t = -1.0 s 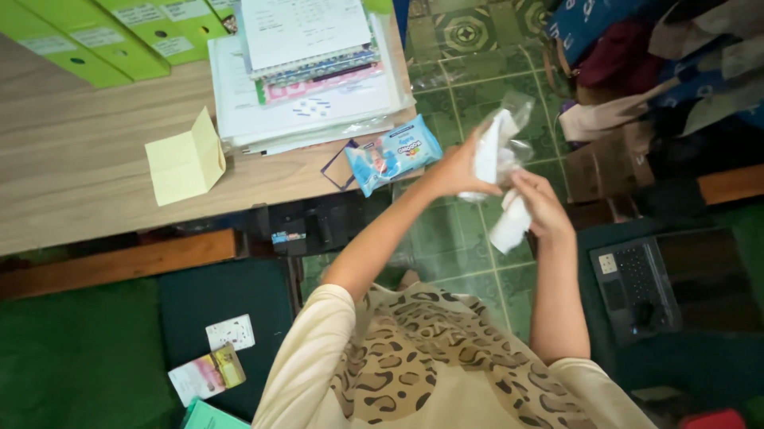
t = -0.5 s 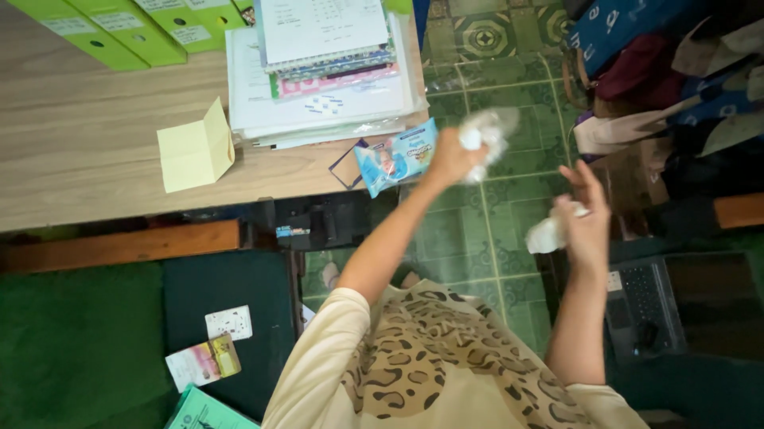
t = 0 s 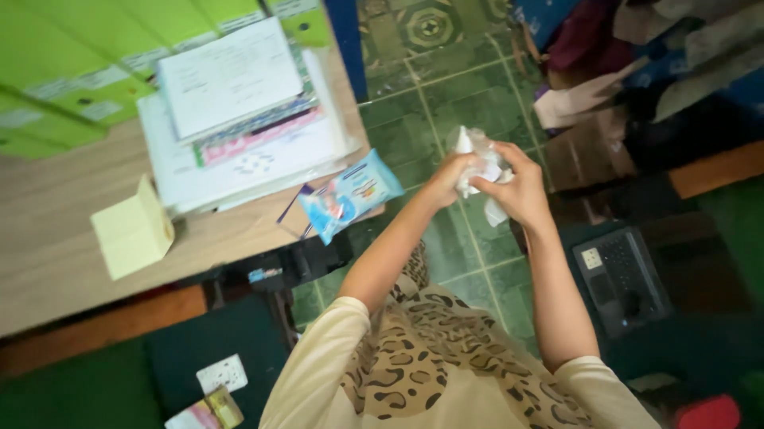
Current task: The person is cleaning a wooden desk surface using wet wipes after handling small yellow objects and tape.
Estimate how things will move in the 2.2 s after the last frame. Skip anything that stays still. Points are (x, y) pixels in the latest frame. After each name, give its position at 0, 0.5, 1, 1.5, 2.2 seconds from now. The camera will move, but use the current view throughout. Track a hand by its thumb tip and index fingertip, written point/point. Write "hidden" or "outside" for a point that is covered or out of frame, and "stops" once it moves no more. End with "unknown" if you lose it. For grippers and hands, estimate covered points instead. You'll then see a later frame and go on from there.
crumpled clear plastic and white paper: (477, 160) (510, 31) outside outside outside
white wet wipe: (495, 207) (524, 85) (572, 50) outside outside
left hand: (480, 162)/(491, 154) (519, 38)/(505, 13) outside outside outside
right hand: (473, 183)/(486, 146) (518, 48)/(533, 19) (599, 11)/(595, 12) outside outside

